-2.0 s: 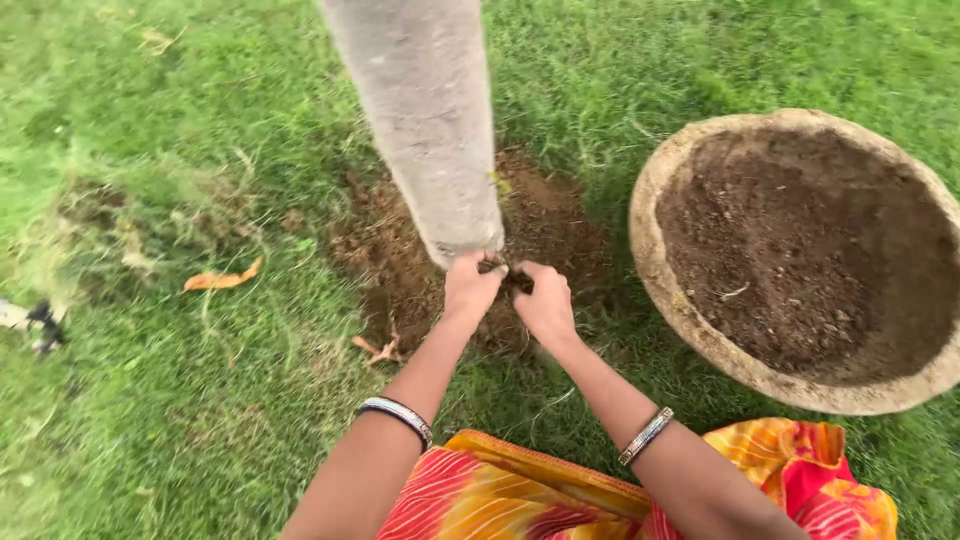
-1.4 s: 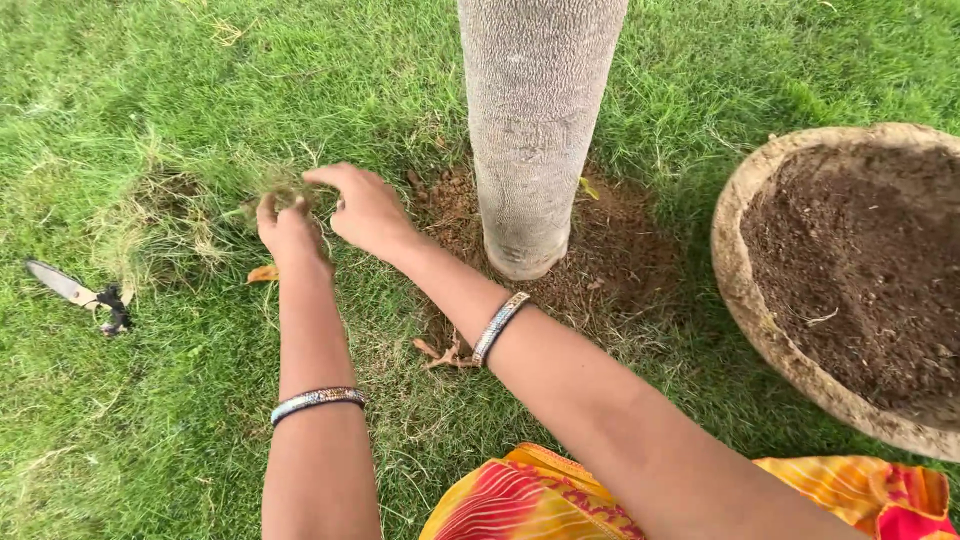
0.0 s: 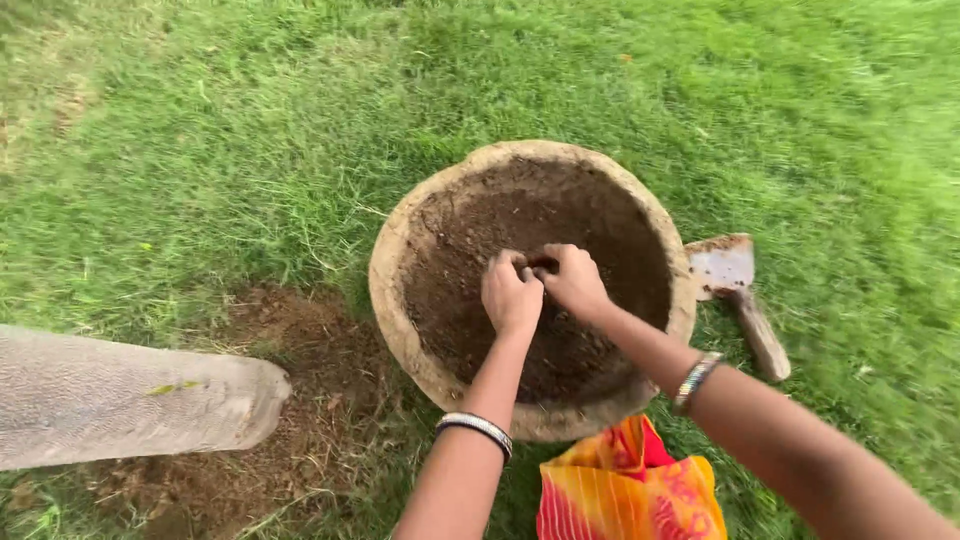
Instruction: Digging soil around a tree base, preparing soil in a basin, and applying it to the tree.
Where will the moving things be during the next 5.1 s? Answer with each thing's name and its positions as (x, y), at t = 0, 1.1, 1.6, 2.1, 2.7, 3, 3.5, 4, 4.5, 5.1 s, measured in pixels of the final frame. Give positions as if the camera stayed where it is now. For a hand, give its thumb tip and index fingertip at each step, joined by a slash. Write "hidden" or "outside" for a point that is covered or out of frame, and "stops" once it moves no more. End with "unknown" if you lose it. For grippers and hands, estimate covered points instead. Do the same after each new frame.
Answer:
handful of dark soil: (534, 270) (535, 318) (470, 313) (316, 357) (335, 388) (340, 399) hidden hidden hidden hidden
left hand: (523, 270)/(512, 260) (528, 312)/(518, 301) (443, 305)/(432, 294) (304, 352)/(294, 336) (285, 395)/(284, 392) (302, 411)/(299, 423) (207, 437)/(195, 419) (287, 477)/(288, 483) (300, 499)/(249, 469) (266, 461)/(236, 445)
right hand: (531, 272)/(528, 259) (541, 305)/(525, 298) (471, 287)/(449, 281) (323, 337)/(304, 330) (352, 358)/(324, 357) (355, 361)/(326, 363) (305, 322)/(288, 312) (289, 482)/(287, 476) (360, 488)/(340, 471) (345, 385)/(332, 346)

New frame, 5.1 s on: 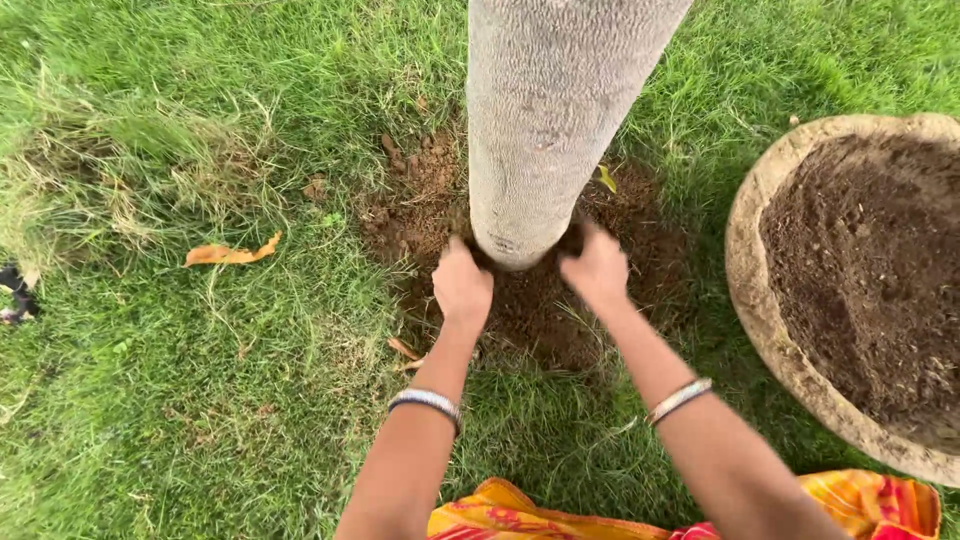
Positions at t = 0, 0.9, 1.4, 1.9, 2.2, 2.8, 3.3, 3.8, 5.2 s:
left hand: (474, 273)/(460, 244) (564, 265)/(577, 239) (572, 184)/(566, 147) (565, 195)/(545, 161) (567, 229)/(561, 212) (511, 309)/(517, 299) (435, 271)/(426, 221) (446, 261)/(457, 200) (779, 288)/(772, 229)
right hand: (571, 257)/(580, 217) (601, 243)/(594, 220) (594, 186)/(595, 152) (575, 189)/(572, 148) (588, 247)/(585, 205) (539, 330)/(541, 286) (468, 323)/(455, 256) (588, 249)/(578, 212) (811, 286)/(845, 247)

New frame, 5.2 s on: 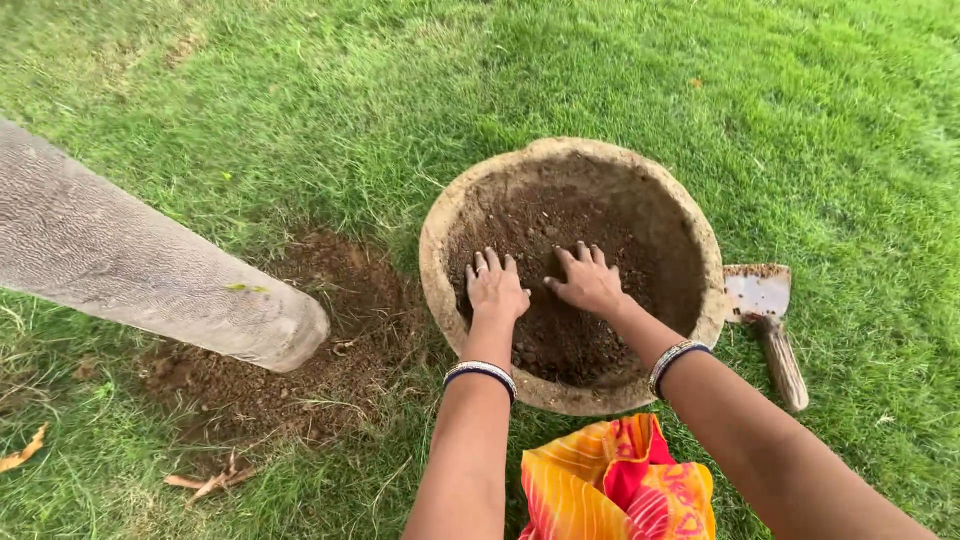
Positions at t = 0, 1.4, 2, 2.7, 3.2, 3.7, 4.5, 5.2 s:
left hand: (526, 294)/(504, 251) (410, 278)/(386, 248) (510, 200)/(505, 168) outside outside outside outside outside
right hand: (548, 282)/(561, 243) (428, 274)/(411, 248) (529, 253)/(523, 180) (884, 77)/outside outside outside outside outside

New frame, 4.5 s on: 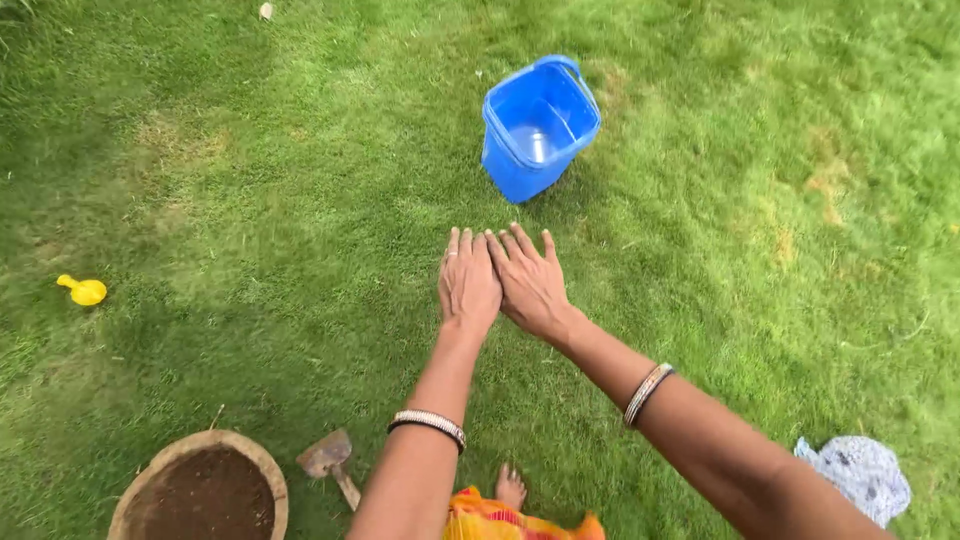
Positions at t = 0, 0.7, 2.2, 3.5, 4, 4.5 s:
blue plastic bucket: (537, 129) (537, 129) (523, 236) (637, 472) outside hidden
left hand: (489, 257)/(479, 235) (543, 208)/(528, 194) (507, 245)/(509, 239) (529, 498)/(528, 462) outside unknown
right hand: (492, 288)/(491, 232) (557, 226)/(541, 184) (523, 239)/(523, 235) (592, 487)/(568, 460) outside unknown

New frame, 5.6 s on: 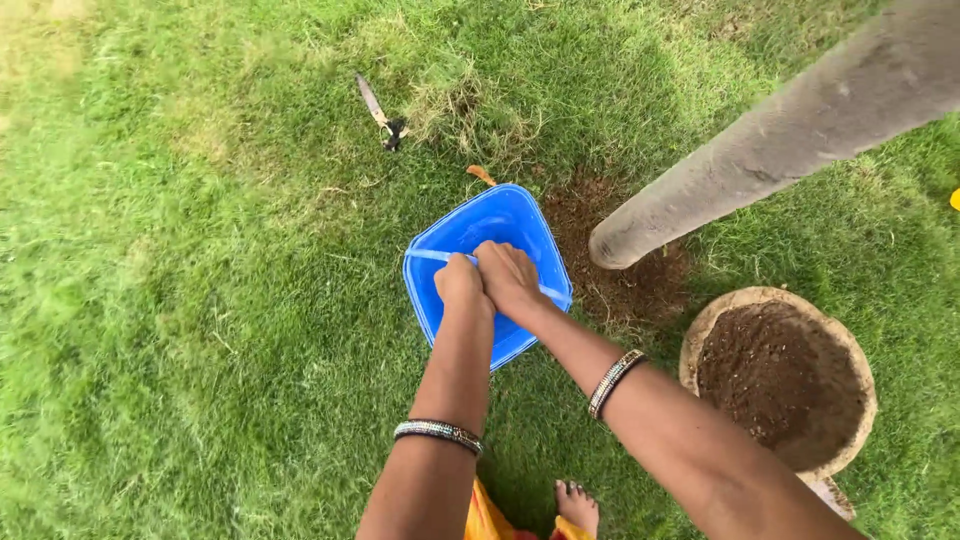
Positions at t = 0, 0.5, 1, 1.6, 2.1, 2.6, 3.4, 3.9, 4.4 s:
steel mug: hidden (498, 277) (498, 277) (498, 277) hidden hidden (485, 250) (488, 275) (490, 238)
left hand: (463, 259)/(475, 258) (442, 259)/(446, 263) (459, 292)/(458, 268) (486, 248)/(481, 238) (490, 257)/(484, 250) (499, 260)/(491, 256) (471, 226)/(476, 233) (492, 249)/(494, 255) (471, 209)/(477, 197)
right hand: (479, 267)/(487, 272) (448, 279)/(452, 268) (495, 293)/(498, 287) (493, 270)/(494, 255) (502, 267)/(502, 246) (513, 277)/(513, 256) (493, 244)/(510, 236) (499, 289)/(504, 277) (494, 262)/(494, 254)

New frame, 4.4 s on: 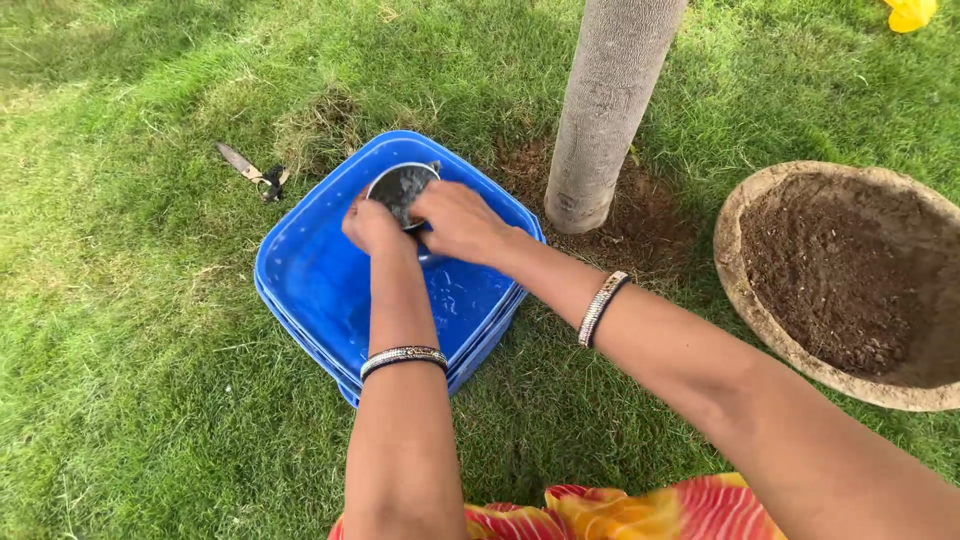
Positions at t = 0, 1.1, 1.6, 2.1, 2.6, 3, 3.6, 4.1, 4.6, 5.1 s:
steel mug: (406, 206) (599, 134) (683, 159) (695, 164) (685, 168) (678, 172) (671, 176) (663, 184) (659, 188) (655, 191)
left hand: (373, 195)/(376, 177) (543, 40)/(536, 50) (630, 103)/(652, 79) (637, 123)/(654, 103) (663, 146)/(653, 114) (661, 141)/(649, 118) (652, 137)/(632, 123) (639, 145)/(641, 137) (636, 147)/(635, 145) (635, 148)/(630, 154)
right hand: (428, 239)/(423, 228) (561, 154)/(618, 55) (656, 171)/(715, 127) (689, 152)/(731, 134) (681, 144)/(708, 127) (675, 142)/(699, 127) (665, 141)/(688, 131) (656, 148)/(677, 142) (651, 148)/(669, 143) (652, 149)/(665, 147)

